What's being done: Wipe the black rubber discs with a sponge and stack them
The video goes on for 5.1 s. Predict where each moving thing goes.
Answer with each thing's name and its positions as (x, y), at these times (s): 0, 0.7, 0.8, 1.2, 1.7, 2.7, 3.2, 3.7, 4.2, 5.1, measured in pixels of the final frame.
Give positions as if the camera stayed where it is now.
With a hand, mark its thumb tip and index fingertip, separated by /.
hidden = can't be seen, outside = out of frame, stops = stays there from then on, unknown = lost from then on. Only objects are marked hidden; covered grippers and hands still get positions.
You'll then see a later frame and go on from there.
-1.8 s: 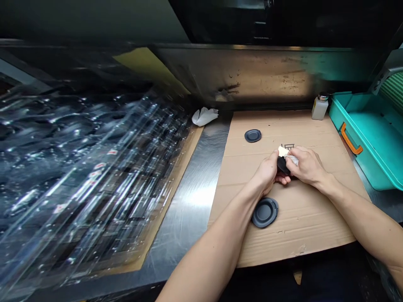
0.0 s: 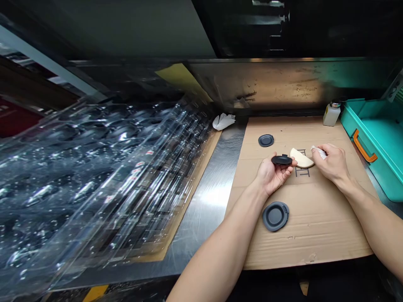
black rubber disc: (281, 160) (287, 153) (287, 154) (286, 157) (287, 162) (271, 141) outside hidden hidden hidden
black rubber disc: hidden hidden hidden hidden hidden hidden outside outside (279, 153) (286, 156)
cream half-round sponge: (301, 159) (301, 159) (301, 159) (301, 159) (303, 156) (312, 156) (308, 158) (308, 159) (320, 148) (299, 147)
small white cloth: (320, 152) (338, 171) stops
left hand: (277, 154)/(294, 156) (301, 162)/(281, 135) (300, 162)/(280, 135) (293, 157)/(284, 144) (294, 169)/(284, 148) (275, 148)/(273, 128) outside/(396, 91) outside (275, 143)/(283, 142) (280, 149)/(292, 148)
right hand: (315, 149)/(314, 151) (301, 164)/(300, 159) (302, 164)/(300, 158) (302, 165)/(299, 158) (302, 166)/(299, 158) (300, 166)/(299, 162) (293, 167)/(295, 164) (294, 170)/(296, 165) (307, 157)/(304, 149) (292, 163)/(290, 152)

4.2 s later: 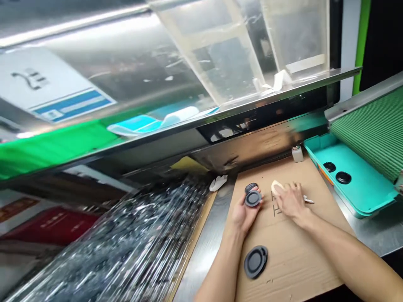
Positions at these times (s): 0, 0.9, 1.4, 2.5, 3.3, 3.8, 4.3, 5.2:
black rubber disc: (253, 199) (260, 199) (261, 200) (256, 200) (247, 198) (247, 200) (258, 206) (269, 206)
cream half-round sponge: (276, 187) (266, 188) (266, 193) (261, 207) (271, 201) stops
small white cloth: (308, 200) (308, 200) (308, 200) (308, 200) (295, 189) (283, 192) (274, 197) (268, 203)
left hand: (248, 192)/(256, 188) (256, 194)/(263, 191) (257, 194)/(265, 190) (252, 194)/(260, 192) (262, 199)/(238, 184) (253, 195)/(247, 187) (257, 199)/(265, 200) (254, 194)/(273, 200)
right hand: (276, 195)/(274, 188) (265, 204)/(264, 194) (264, 205)/(264, 196) (271, 208)/(260, 207) (292, 188)/(297, 183) (282, 192)/(282, 193) (270, 195)/(272, 198) (264, 203)/(266, 203)

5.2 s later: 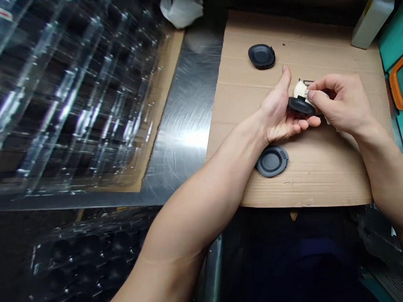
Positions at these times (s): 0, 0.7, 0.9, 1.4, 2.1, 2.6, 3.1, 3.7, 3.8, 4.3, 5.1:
black rubber disc: (302, 106) (304, 113) (303, 112) (299, 102) (299, 96) (276, 84) (273, 157) (276, 158) (271, 155) (265, 146) (269, 150)
small white cloth: (312, 96) (329, 99) (314, 94) (342, 71) (316, 79) (346, 89) (367, 96) stops
left hand: (282, 70)/(309, 100) (292, 57)/(323, 122) (293, 56)/(325, 122) (288, 50)/(322, 104) (296, 67)/(300, 91) (300, 77)/(282, 86) (288, 173)/(277, 152) (282, 152)/(274, 150) (279, 147)/(268, 146) (282, 154)/(267, 129) (270, 163)/(281, 142)
right hand: (309, 92)/(307, 95) (308, 95)/(300, 101) (305, 99)/(301, 107) (343, 63)/(339, 80) (308, 96)/(299, 101) (325, 91)/(325, 83) (305, 112)/(305, 107) stops

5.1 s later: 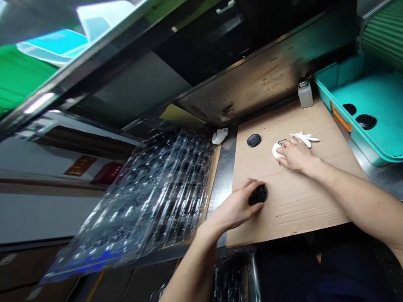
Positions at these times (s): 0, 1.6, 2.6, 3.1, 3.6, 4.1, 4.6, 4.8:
black rubber disc: (258, 195) (242, 193) stops
black rubber disc: hidden (282, 136) (273, 144) (277, 143) (280, 142) (277, 141) (281, 144) (281, 148)
cream half-round sponge: (277, 151) hidden (274, 135) (278, 134) (282, 127) (282, 146) (290, 150) (280, 143)
left hand: (259, 204)/(266, 186) (298, 134)/(281, 120) (268, 139)/(277, 133) (271, 138)/(281, 133) (272, 137)/(280, 134) (269, 137)/(278, 133) (274, 134)/(282, 136) (275, 137)/(283, 136)

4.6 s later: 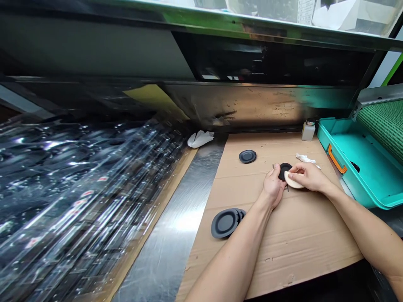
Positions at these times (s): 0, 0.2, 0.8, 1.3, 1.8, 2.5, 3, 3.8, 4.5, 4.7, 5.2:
black rubber disc: (285, 171) (283, 175) (287, 171) (284, 169) (282, 170) (283, 168) (281, 171) (282, 168) (280, 168) stops
cream half-round sponge: (293, 180) (284, 170) (292, 160) (290, 161) (295, 163) hidden hidden (309, 182) (309, 182) (303, 183) (287, 169)
small white cloth: (307, 159) (307, 159) (307, 159) (307, 159) (299, 161) (287, 164) (282, 173) (282, 176) (308, 161) (315, 166) (315, 166)
left hand: (280, 160)/(288, 164) (279, 163)/(287, 164) (280, 163)/(288, 164) (276, 163)/(285, 162) (273, 163)/(282, 162) (272, 161)/(284, 157) (275, 163)/(287, 163) (276, 163)/(287, 163) (269, 162)/(282, 160) (265, 161)/(277, 157) (269, 162)/(281, 161)
right hand: (288, 172)/(289, 172) (290, 165)/(289, 163) (290, 161)/(292, 162) (287, 165)/(288, 159) (294, 163)/(295, 161) (287, 168)/(284, 165) (288, 171)/(286, 171) (284, 176)/(283, 174) (307, 162)/(309, 159) (301, 186)/(298, 174) (284, 179)/(282, 170)

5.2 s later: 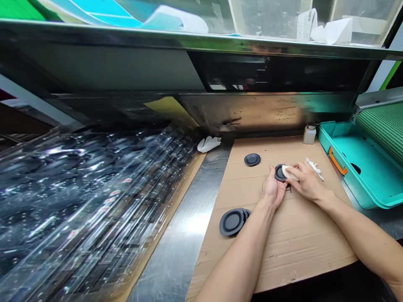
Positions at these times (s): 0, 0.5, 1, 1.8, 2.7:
black rubber disc: (281, 173) (284, 174) (275, 173) (286, 183) (279, 180)
cream half-round sponge: (288, 172) (290, 166) (303, 187) stops
small white cloth: (315, 169) (315, 169) (310, 165) (291, 173) (311, 167)
left hand: (271, 166)/(283, 165) (276, 167)/(287, 166) (266, 167)/(281, 163) (279, 165)/(290, 178) (275, 174)/(288, 172)
right hand: (286, 181)/(283, 173) (288, 175)/(287, 168) (302, 166)/(303, 167) (289, 175)/(289, 176) (309, 166)/(308, 167)

